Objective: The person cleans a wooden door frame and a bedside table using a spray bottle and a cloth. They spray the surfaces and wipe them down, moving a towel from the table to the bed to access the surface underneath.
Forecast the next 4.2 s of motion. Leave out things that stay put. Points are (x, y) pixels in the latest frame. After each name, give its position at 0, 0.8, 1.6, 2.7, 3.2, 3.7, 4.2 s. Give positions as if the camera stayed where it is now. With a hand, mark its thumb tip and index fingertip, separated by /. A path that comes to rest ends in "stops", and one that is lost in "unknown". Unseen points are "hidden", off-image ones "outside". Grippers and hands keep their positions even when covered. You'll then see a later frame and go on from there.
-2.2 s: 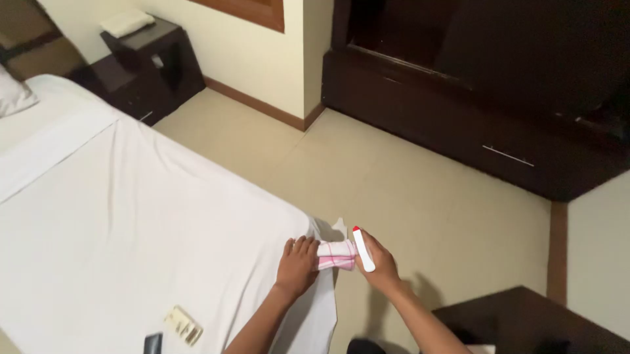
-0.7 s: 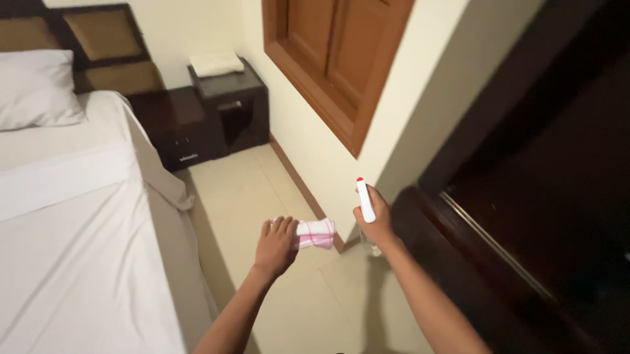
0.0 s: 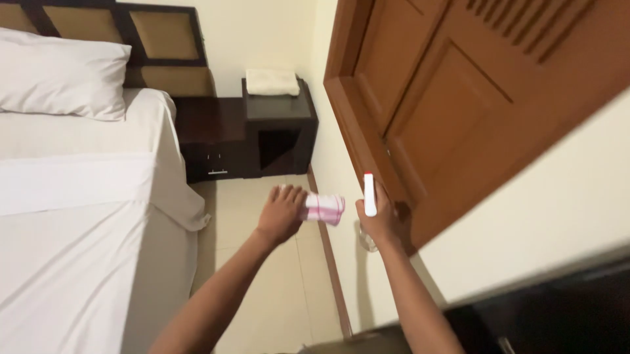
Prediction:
clear spray bottle with white and red nozzle: (368, 211) (362, 144) (356, 107) (265, 96) stops
pink and white checked cloth: (319, 207) (327, 133) (316, 98) (243, 93) (257, 104) (309, 91) (363, 94)
left hand: (298, 214)/(303, 191) (311, 134)/(316, 121) (303, 102)/(308, 88) (237, 99)/(232, 90) (247, 110)/(247, 101) (302, 95)/(309, 87) (353, 100)/(360, 92)
right hand: (362, 200)/(370, 179) (355, 122)/(359, 109) (350, 86)/(354, 78) (256, 80)/(264, 74) (262, 88)/(270, 72) (306, 91)/(311, 81) (357, 104)/(362, 93)

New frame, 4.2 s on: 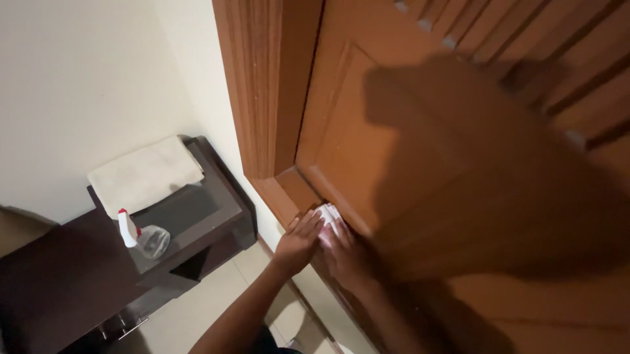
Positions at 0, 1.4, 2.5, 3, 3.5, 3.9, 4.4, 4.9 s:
pink and white checked cloth: (329, 224) (348, 253) (310, 217) (296, 194) (332, 245) (370, 295) (352, 266) (353, 270)
left hand: (317, 241)/(322, 220) (335, 273)/(337, 248) (291, 236)/(296, 218) (276, 214)/(281, 196) (311, 264)/(316, 246) (351, 317)/(356, 297) (352, 332)/(355, 303) (357, 338)/(358, 313)
right hand: (327, 248)/(329, 227) (348, 281)/(345, 251) (304, 244)/(299, 212) (290, 222)/(285, 191) (329, 276)/(325, 244) (367, 329)/(367, 297) (345, 283)/(351, 255) (350, 290)/(354, 262)

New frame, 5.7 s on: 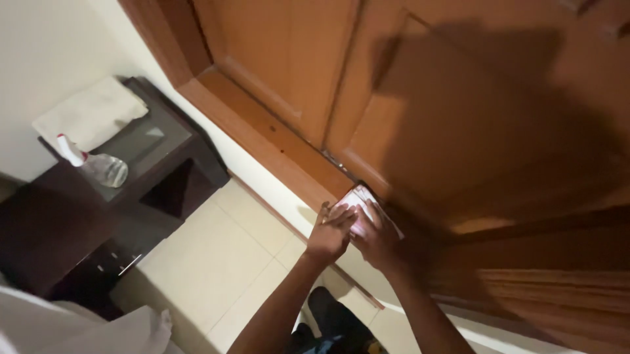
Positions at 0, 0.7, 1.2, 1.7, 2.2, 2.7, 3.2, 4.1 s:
pink and white checked cloth: (361, 208) (365, 207) (370, 219) (365, 212) (365, 214) (346, 203) (341, 194) (324, 182)
left hand: (350, 231)/(354, 215) (357, 230)/(360, 212) (356, 239)/(365, 228) (348, 228)/(355, 218) (340, 229)/(352, 217) (322, 211)/(330, 202) (317, 207)/(327, 202) (298, 198)/(305, 188)
right hand: (349, 234)/(359, 207) (360, 231)/(365, 202) (362, 245)/(368, 221) (361, 236)/(361, 210) (354, 235)/(355, 211) (338, 229)/(333, 192) (331, 217)/(324, 186) (316, 209)/(305, 176)

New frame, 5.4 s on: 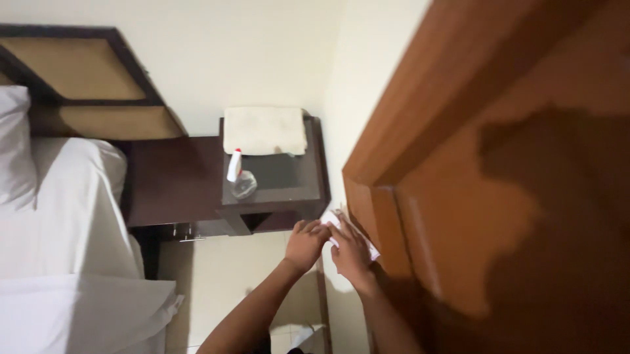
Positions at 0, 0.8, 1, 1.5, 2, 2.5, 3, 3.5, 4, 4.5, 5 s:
pink and white checked cloth: (346, 234) (272, 168) (275, 174) (284, 180) stops
folded cream towel: (265, 131) (265, 131) (265, 131) (262, 129) (251, 128) (164, 154) (27, 270) (1, 301) (21, 305) stops
left hand: (322, 239)/(327, 232) (212, 140)/(214, 130) (217, 145)/(217, 133) (243, 147)/(252, 130) (238, 136)/(239, 127) (129, 161)/(124, 147) outside outside outside (133, 149)/(124, 123) (217, 136)/(217, 115)
right hand: (334, 246)/(328, 223) (270, 174)/(277, 154) (269, 157)/(271, 141) (280, 151)/(273, 131) (263, 135)/(258, 120) (165, 139)/(151, 130) (10, 246)/outside outside (5, 245)/outside (136, 140)/(136, 125) (241, 122)/(238, 108)

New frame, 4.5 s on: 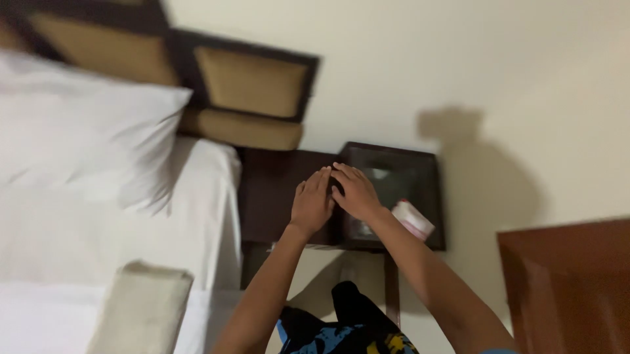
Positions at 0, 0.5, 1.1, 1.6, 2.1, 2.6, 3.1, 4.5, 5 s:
pink and white checked cloth: (413, 221) (413, 221) (399, 214) (406, 216) (412, 259) (276, 270) (132, 325) hidden (137, 327)
left hand: (330, 198)/(327, 170) (413, 196)/(413, 173) (432, 234)/(433, 216) (413, 244)/(412, 227) (407, 264)/(415, 247) (267, 285)/(267, 272) outside/(114, 351) (397, 230)/(408, 207) (401, 230)/(403, 207)
right hand: (334, 188)/(333, 170) (428, 180)/(427, 165) (411, 226)/(413, 209) (415, 230)/(413, 210) (426, 270)/(418, 258) (289, 272)/(276, 264) (147, 322)/(113, 332) (410, 226)/(419, 200) (389, 230)/(404, 195)

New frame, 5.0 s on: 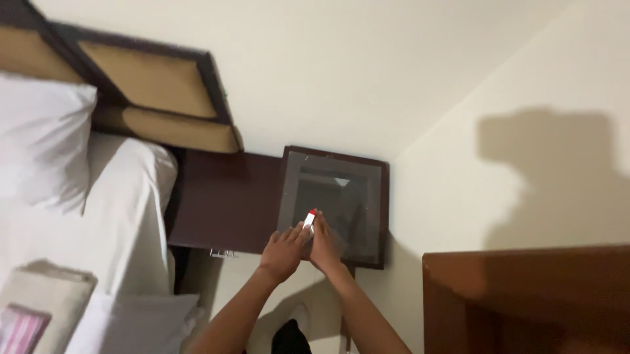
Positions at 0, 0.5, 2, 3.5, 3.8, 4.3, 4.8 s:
clear spray bottle with white and red nozzle: (309, 225) (306, 235) outside outside outside outside outside
left hand: (299, 253)/(306, 227) (295, 261)/(303, 234) outside outside outside outside outside
right hand: (294, 251)/(316, 212) (297, 237)/(306, 215) outside/(359, 344) outside outside outside outside

